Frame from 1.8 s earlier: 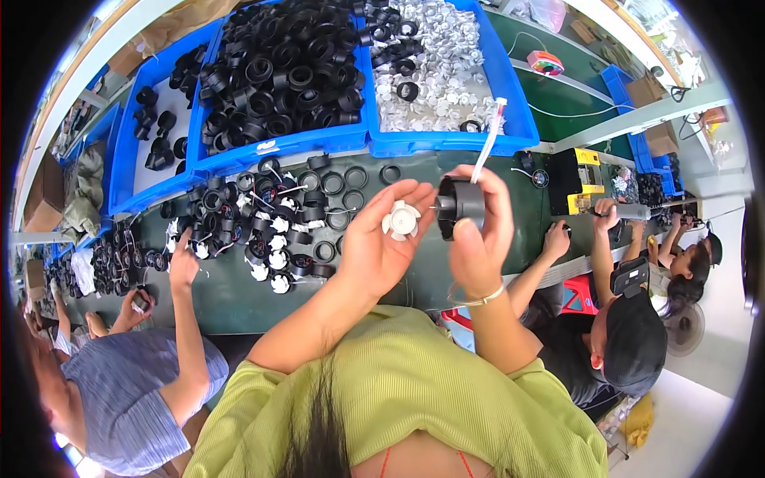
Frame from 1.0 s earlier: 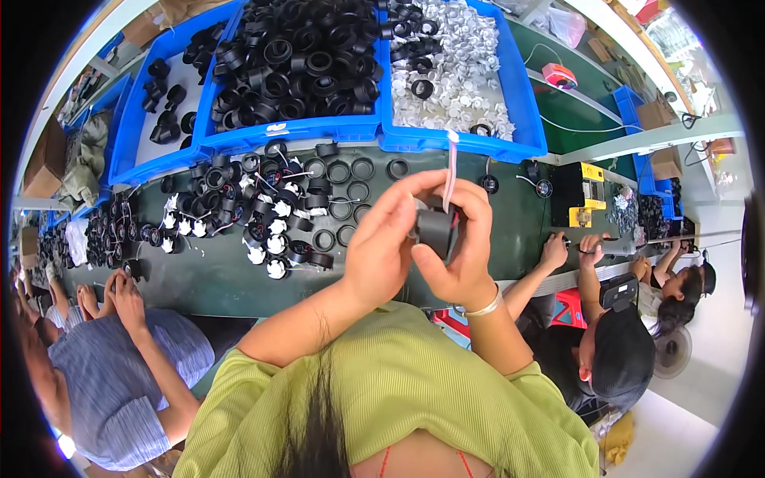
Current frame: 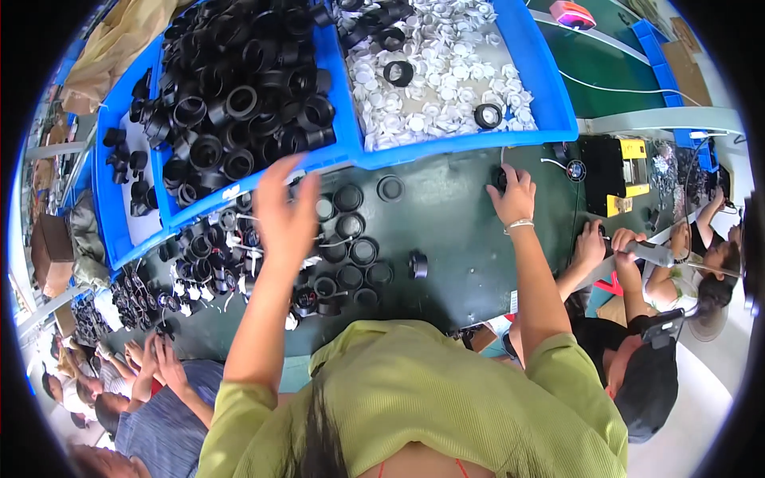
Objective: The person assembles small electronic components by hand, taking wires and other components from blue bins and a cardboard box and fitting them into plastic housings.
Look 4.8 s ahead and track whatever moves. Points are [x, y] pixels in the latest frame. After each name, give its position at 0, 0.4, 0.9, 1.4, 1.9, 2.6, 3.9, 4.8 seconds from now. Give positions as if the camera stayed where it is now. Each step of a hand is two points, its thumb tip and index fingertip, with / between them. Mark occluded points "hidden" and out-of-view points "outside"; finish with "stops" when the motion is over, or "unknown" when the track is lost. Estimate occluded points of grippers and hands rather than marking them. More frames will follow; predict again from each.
black wired motor housing: [503, 180] [485, 207] [447, 274] [353, 458] outside [356, 396] hidden hidden
white plastic impeller: hidden hidden [349, 241] [354, 316] [362, 394] hidden hidden hidden
black wired motor housing: hidden hidden hidden hidden hidden [464, 270] [492, 187] [394, 312]
left hand: [310, 179]/[298, 160] [384, 123]/[381, 111] [334, 205]/[350, 213] [351, 313]/[389, 308] [333, 374]/[367, 370] [345, 335]/[372, 307] [399, 106]/[393, 96] [315, 309]/[346, 311]
right hand: [492, 189]/[508, 168] [490, 213]/[492, 196] [487, 245]/[452, 192] [389, 387]/[396, 340] [387, 438]/[375, 397] [361, 360]/[359, 323] [480, 203]/[485, 172] [362, 373]/[357, 349]

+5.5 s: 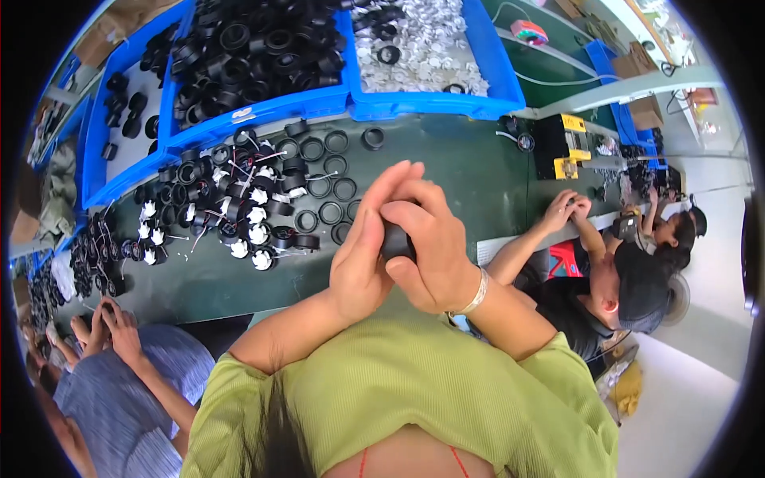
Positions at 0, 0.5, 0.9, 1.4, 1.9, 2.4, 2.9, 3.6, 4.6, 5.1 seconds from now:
black wired motor housing: [525, 142] [525, 142] [521, 146] [434, 160] [450, 116] [435, 180] [451, 186] [396, 183] hidden hidden
white plastic impeller: hidden hidden hidden hidden [407, 137] [407, 179] [419, 188] hidden hidden hidden
black wired motor housing: hidden hidden hidden hidden hidden hidden hidden hidden [439, 150] [464, 134]
left hand: [368, 207]/[401, 166] [225, 210]/[215, 208] [353, 95]/[346, 81] [393, 74]/[389, 69] [403, 99]/[411, 111] [393, 139]/[417, 142] [404, 143]/[431, 141] [373, 173]/[391, 165] [392, 84]/[397, 83] [385, 113]/[399, 103]
right hand: [384, 258]/[389, 205] [460, 146]/[471, 137] [516, 152]/[528, 141] [433, 175]/[433, 160] [456, 138]/[443, 106] [434, 202]/[429, 148] [448, 210]/[447, 157] [376, 214]/[381, 180] [440, 160]/[446, 140] [479, 125]/[466, 117]

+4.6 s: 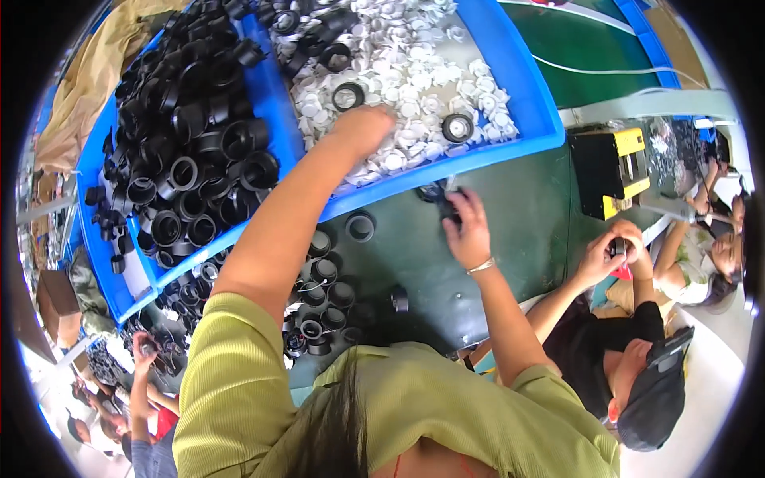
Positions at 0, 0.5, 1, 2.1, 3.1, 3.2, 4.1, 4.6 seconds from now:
black wired motor housing: [452, 209] [458, 277] [399, 437] [389, 454] hidden hidden hidden hidden
white plastic impeller: hidden [336, 311] [350, 394] [372, 440] hidden hidden hidden hidden
black wired motor housing: [429, 190] [429, 190] [429, 190] [429, 190] [448, 205] [451, 208] [374, 445] [366, 464]
left hand: [373, 131]/[380, 123] [332, 289]/[354, 247] [323, 385]/[364, 361] [361, 455]/[372, 407] [343, 152]/[347, 145] [341, 152]/[345, 147] [322, 409]/[360, 380] [328, 455]/[372, 418]
right hand: [455, 220]/[458, 195] [480, 263]/[462, 240] [388, 452]/[373, 421] [381, 466]/[379, 441] [440, 211]/[449, 185] [441, 214]/[452, 187] [369, 449]/[367, 418] [361, 464]/[359, 443]

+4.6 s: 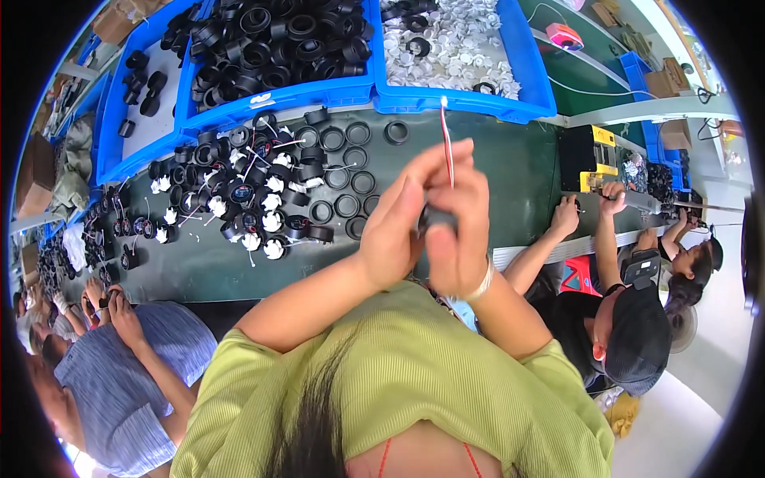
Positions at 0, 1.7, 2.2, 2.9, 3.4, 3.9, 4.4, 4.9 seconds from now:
cardboard box: hidden [355, 308] [355, 308] [432, 316] [432, 307] [404, 320] [431, 354] [482, 299]
black plastic ring: [396, 133] [361, 145] hidden hidden hidden hidden hidden hidden
heap of wired motor housings: hidden hidden [453, 338] [440, 329] [440, 329] [443, 361] [425, 366] hidden
left hand: [415, 175]/[459, 151] [338, 221]/[350, 205] [384, 303]/[394, 294] [400, 319]/[411, 315] [397, 311]/[396, 309] [379, 359]/[376, 354] [381, 421]/[370, 414] [466, 215]/[450, 218]
right hand: [430, 227]/[434, 193] [368, 170]/[383, 151] [370, 341]/[372, 338] [389, 353]/[394, 352] [395, 358]/[401, 360] [376, 360]/[373, 354] [446, 404]/[443, 381] [537, 355]/[527, 334]

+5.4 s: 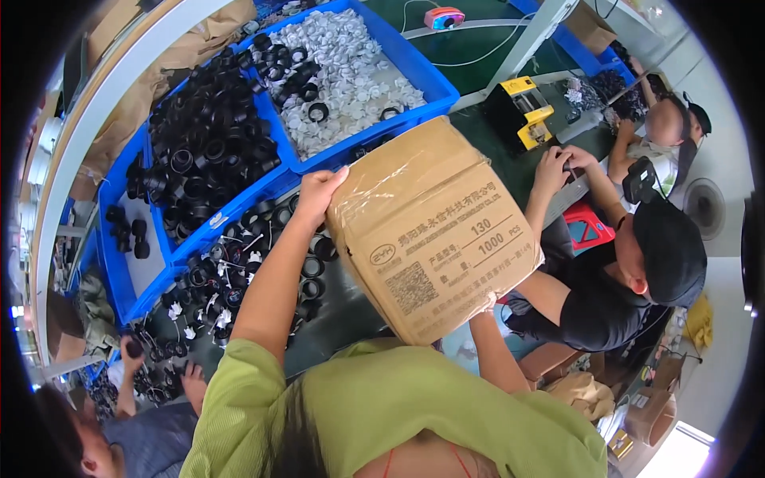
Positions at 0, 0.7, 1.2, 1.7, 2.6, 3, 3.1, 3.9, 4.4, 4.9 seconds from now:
cardboard box: [433, 229] [421, 200] [435, 211] [433, 199] [387, 150] [395, 168] [400, 167] [460, 170] [567, 433] [568, 472]
left hand: [346, 169]/[342, 186] [326, 146]/[327, 147] [351, 146]/[350, 157] [358, 240]/[336, 228] [282, 180]/[309, 168] [286, 173]/[309, 163] [286, 169]/[309, 159] [286, 159]/[320, 137] outside/[327, 430] outside
right hand: [499, 276]/[480, 261] [530, 229]/[508, 238] [547, 236]/[543, 234] [562, 164]/[541, 157] [537, 95]/[514, 103] [566, 68]/[531, 79] [569, 59]/[534, 74] [703, 102]/[655, 82] [640, 368]/[620, 337] [502, 458]/[495, 444]

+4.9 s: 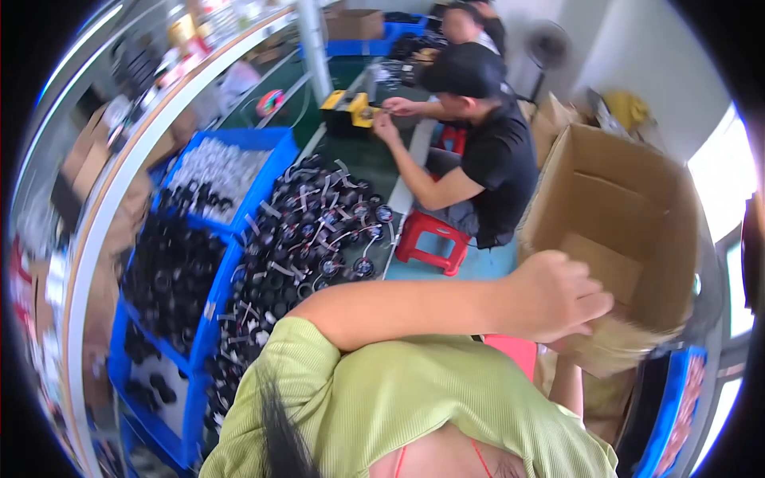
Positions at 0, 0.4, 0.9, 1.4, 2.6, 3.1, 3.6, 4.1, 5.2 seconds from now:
cardboard box: [612, 239] [534, 308] [581, 342] hidden hidden hidden hidden hidden hidden
black wired motor housing: hidden hidden hidden hidden [331, 184] [298, 158] [261, 179] [269, 193] [299, 429]
white plastic impeller: hidden hidden hidden hidden hidden [231, 198] [262, 202] [270, 209] [303, 433]
left hand: [578, 324]/[593, 302] [503, 352]/[509, 349] [475, 320]/[493, 307] [379, 312]/[375, 305] [244, 202]/[244, 203] [229, 197]/[234, 194] [231, 210]/[240, 180] [240, 210]/[249, 184] [279, 435]/[285, 429]
right hand: [579, 320]/[562, 319] [551, 364]/[545, 363] [589, 404]/[588, 402] [469, 291]/[467, 282] [339, 172]/[325, 183] [300, 147]/[294, 161] [259, 173]/[252, 177] [266, 190]/[260, 194] [383, 221]/[379, 206]

